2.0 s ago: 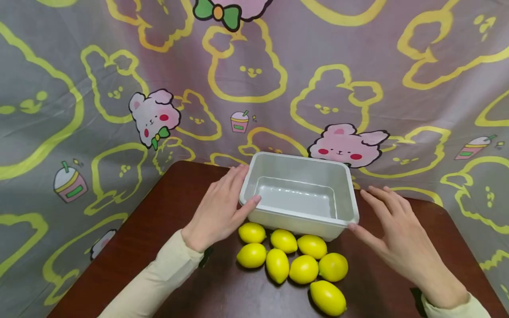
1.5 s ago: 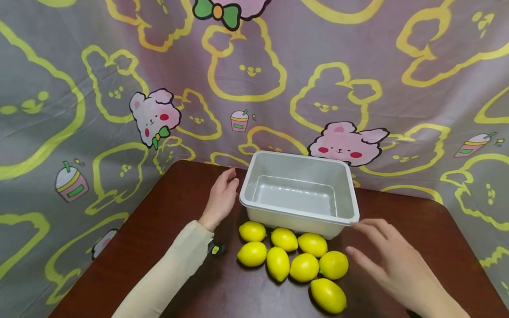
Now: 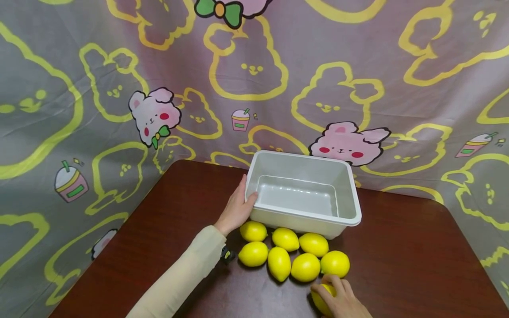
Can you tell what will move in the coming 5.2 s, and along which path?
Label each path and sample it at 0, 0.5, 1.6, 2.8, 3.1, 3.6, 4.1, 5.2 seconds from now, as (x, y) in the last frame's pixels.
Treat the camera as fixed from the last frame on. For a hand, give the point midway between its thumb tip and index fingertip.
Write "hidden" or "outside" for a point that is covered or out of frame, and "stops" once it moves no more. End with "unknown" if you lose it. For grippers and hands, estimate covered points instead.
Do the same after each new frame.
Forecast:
yellow lemon: (325, 299) (327, 298) (327, 299) (329, 291) (329, 287) (327, 277) (327, 267) (334, 245)
right hand: (311, 306) (316, 306) (316, 307) (317, 294) (317, 287) (317, 276) (319, 268) (327, 246)

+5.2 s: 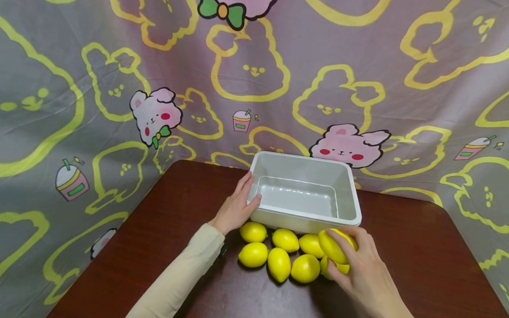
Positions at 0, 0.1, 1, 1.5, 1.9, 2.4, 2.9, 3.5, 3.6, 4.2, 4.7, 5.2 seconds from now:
yellow lemon: (336, 246) (337, 243) (340, 218) (343, 206) (343, 204) (341, 204) (340, 203) (339, 205) (339, 205) (308, 212) stops
right hand: (328, 247) (329, 244) (335, 221) (340, 209) (340, 206) (338, 205) (338, 206) (338, 208) (338, 208) (339, 212) (336, 230) (328, 256)

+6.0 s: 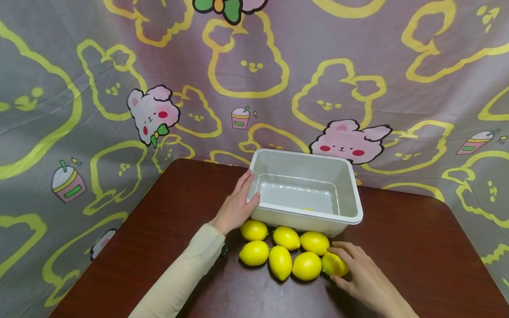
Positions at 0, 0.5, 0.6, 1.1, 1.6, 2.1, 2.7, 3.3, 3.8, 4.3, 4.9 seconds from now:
yellow lemon: (335, 264) (335, 265) (336, 265) (339, 270) (341, 273) (341, 272) (340, 272) stops
right hand: (329, 266) (327, 268) (328, 269) (330, 274) (335, 278) (336, 275) (334, 275) (334, 275) (333, 274) (333, 274) (333, 269)

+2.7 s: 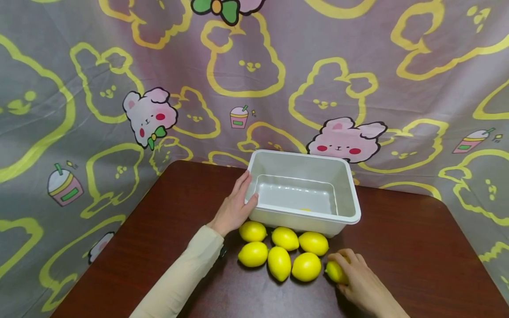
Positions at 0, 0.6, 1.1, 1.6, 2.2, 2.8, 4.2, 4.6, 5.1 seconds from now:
yellow lemon: (339, 271) (339, 271) (338, 271) (338, 270) (338, 267) (339, 261) (347, 240) (351, 233) (350, 216)
right hand: (333, 274) (332, 274) (331, 274) (331, 274) (332, 269) (331, 260) (341, 240) (347, 234) (347, 218)

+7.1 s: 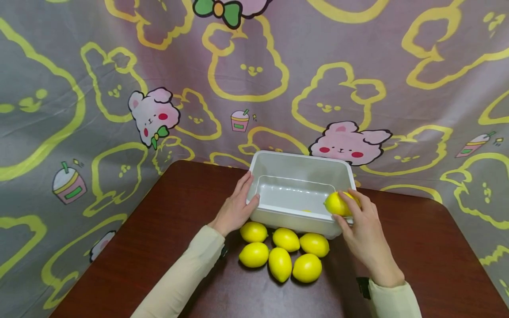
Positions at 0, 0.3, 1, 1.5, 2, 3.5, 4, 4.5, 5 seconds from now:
yellow lemon: (341, 204) (270, 188) stops
yellow lemon: (307, 269) (307, 269) (307, 269) (307, 269) (307, 269) (308, 271) (312, 278) stops
right hand: (337, 207) (339, 207) (333, 213) (328, 224) (318, 240) (299, 272) (304, 283) stops

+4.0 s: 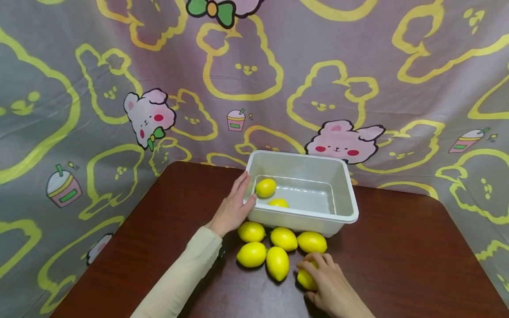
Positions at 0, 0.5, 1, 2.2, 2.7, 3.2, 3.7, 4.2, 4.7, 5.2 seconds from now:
yellow lemon: (309, 276) (309, 279) (308, 279) (308, 278) (307, 278) (308, 277) (308, 274) (311, 265) (318, 251) (335, 230)
right hand: (301, 282) (301, 284) (302, 282) (301, 281) (301, 280) (302, 278) (302, 277) (304, 268) (310, 252) (328, 228)

